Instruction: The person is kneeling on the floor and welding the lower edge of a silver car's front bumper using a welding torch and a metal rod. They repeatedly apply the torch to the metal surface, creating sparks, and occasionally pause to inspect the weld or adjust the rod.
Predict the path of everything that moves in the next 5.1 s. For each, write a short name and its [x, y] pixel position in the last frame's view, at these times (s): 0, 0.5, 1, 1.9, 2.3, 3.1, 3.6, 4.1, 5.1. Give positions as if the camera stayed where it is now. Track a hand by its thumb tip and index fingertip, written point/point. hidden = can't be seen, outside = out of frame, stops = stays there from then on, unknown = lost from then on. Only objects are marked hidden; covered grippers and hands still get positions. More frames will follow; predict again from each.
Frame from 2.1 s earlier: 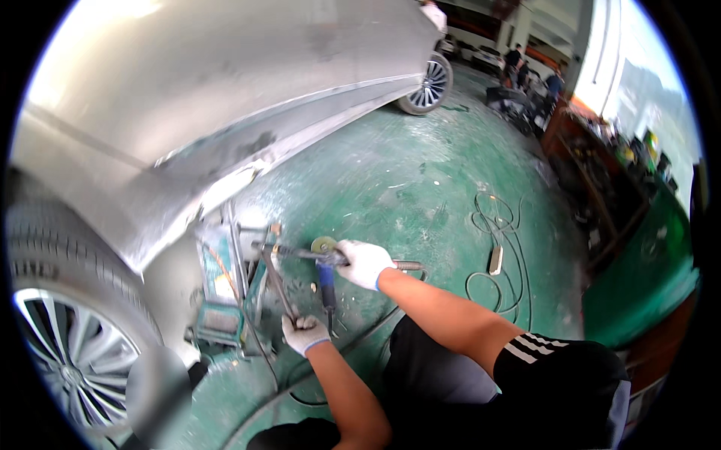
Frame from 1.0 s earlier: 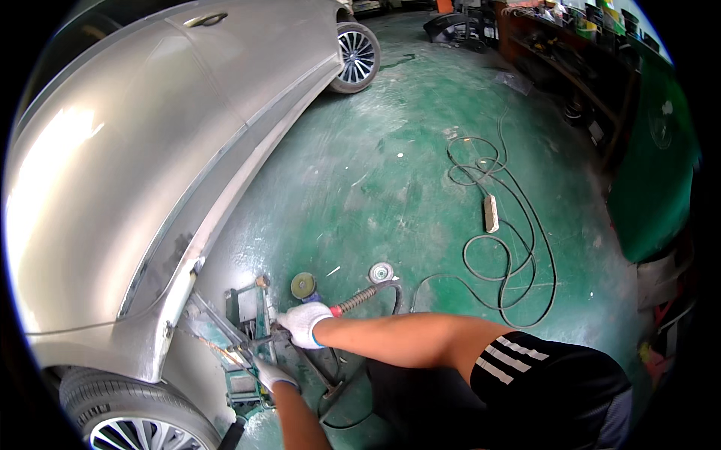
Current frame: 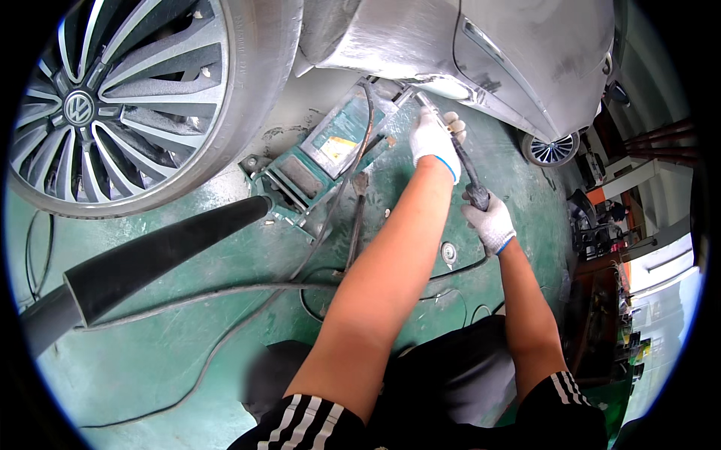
welding torch with red and black handle: [478, 196] [487, 192] [489, 184] [494, 184] [492, 184] [474, 151] [463, 133] [490, 184] [452, 119]
left hand: [418, 108]/[439, 110] [434, 109]/[445, 110] [431, 101]/[444, 105] [449, 95]/[406, 71] [477, 93]/[431, 48] [505, 108]/[466, 61] [542, 143]/[513, 95] [466, 95]/[417, 57] [532, 151]/[506, 103]
right hand: [464, 208]/[467, 196] [473, 207]/[476, 201] [477, 199]/[479, 197] [483, 199]/[485, 199] [483, 199]/[486, 197] [476, 196]/[478, 186] [481, 192]/[484, 176] [479, 198]/[483, 199] [481, 183]/[483, 171]

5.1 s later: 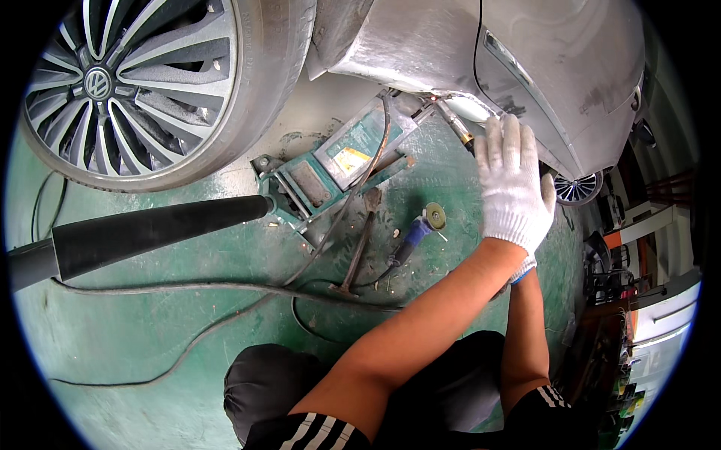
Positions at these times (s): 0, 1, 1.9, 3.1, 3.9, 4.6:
welding torch with red and black handle: [465, 138] [451, 126] [448, 117] [403, 204] [380, 207] [346, 211]
metal body hammer: [360, 246] [360, 246] [360, 246] [349, 236] [375, 282] [454, 192]
left hand: [546, 178]/[520, 122] [526, 159]/[493, 113] [518, 147]/[482, 106] [386, 214]/[375, 205] [365, 219]/[349, 210] [329, 228]/[320, 217]
right hand: [490, 210]/[494, 197] [484, 213]/[489, 201] [481, 220]/[484, 211] [324, 277]/[325, 274] [338, 320]/[333, 310] [472, 205]/[476, 197]

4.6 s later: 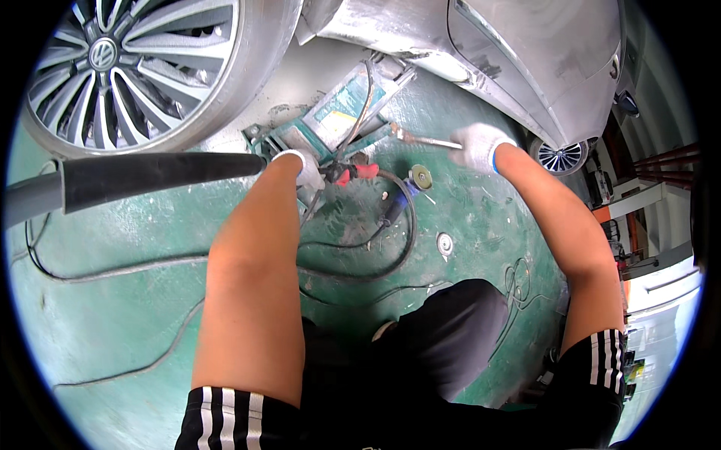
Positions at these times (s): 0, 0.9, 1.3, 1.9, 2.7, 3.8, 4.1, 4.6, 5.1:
metal body hammer: [437, 143] [446, 85] [443, 86] [449, 83] [458, 86] [454, 85] [443, 85] [479, 90] [382, 202]
right hand: [456, 155]/[459, 149] [447, 96]/[459, 84] [447, 97]/[456, 79] [451, 95]/[463, 83] [460, 98]/[472, 87] [449, 97]/[459, 84] [439, 96]/[449, 86] [482, 109]/[494, 103] [386, 215]/[390, 207]

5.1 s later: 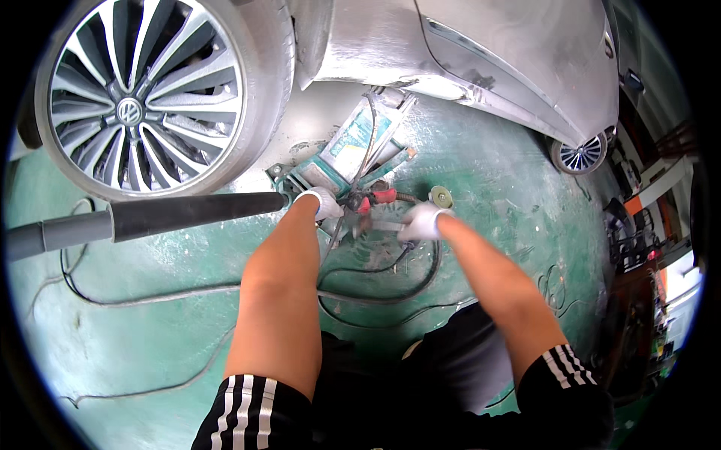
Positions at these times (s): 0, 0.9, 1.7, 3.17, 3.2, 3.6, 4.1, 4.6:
welding torch with red and black handle: [355, 201] [456, 184] [471, 167] [462, 174] [462, 174] [462, 175] [434, 123] [463, 173]
metal body hammer: [391, 226] [386, 297] stops
left hand: [341, 212]/[331, 210] [435, 164]/[438, 163] [456, 134]/[460, 137] [421, 101]/[400, 64] [422, 101]/[401, 64] [425, 98]/[401, 64] [504, 143]/[490, 102] [433, 93]/[407, 58]
right hand: [403, 238]/[407, 230] [447, 203]/[439, 186] [461, 184]/[463, 184] [450, 187]/[452, 187] stops

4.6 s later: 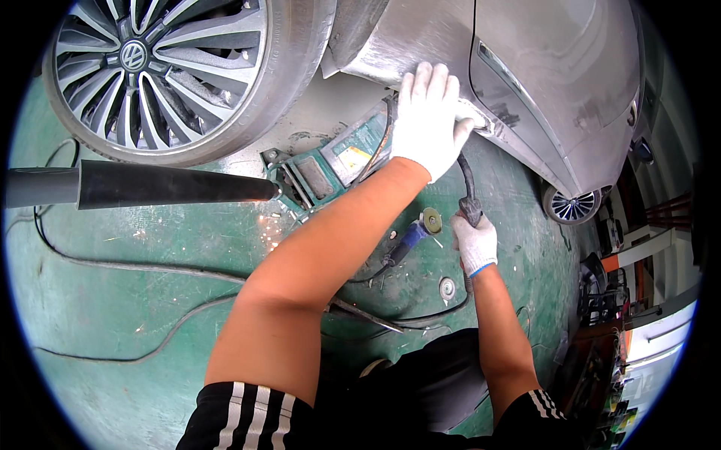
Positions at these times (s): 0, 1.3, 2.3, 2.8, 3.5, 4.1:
welding torch with red and black handle: [471, 207] [472, 214] [457, 148] [475, 217] [471, 207] [476, 220]
left hand: [469, 121]/[453, 78] [507, 160]/[498, 112] [525, 199]/[527, 151] [505, 177]/[501, 128] [471, 132]/[454, 86] [507, 184]/[503, 136]

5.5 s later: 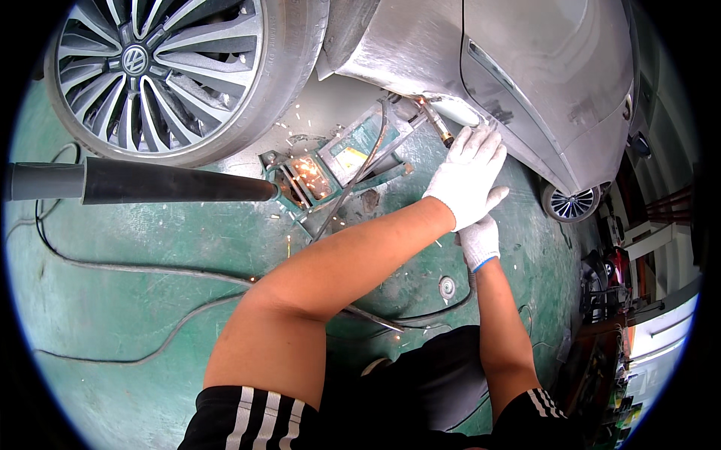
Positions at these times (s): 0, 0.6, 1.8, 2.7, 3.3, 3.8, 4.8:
welding torch with red and black handle: [447, 139] [439, 132] [446, 194] [450, 154] [463, 207] [455, 204] [455, 143]
left hand: [504, 190]/[502, 144] [500, 181]/[495, 134] [445, 115]/[437, 75] [519, 206]/[512, 182] [469, 139]/[458, 92] [450, 131]/[441, 88] [504, 199]/[492, 187]
right hand: [456, 214]/[459, 216] [453, 211]/[455, 213] [441, 208]/[445, 210] [452, 212]/[460, 196] [450, 214]/[454, 215] [449, 213]/[453, 213] [463, 214]/[467, 223]

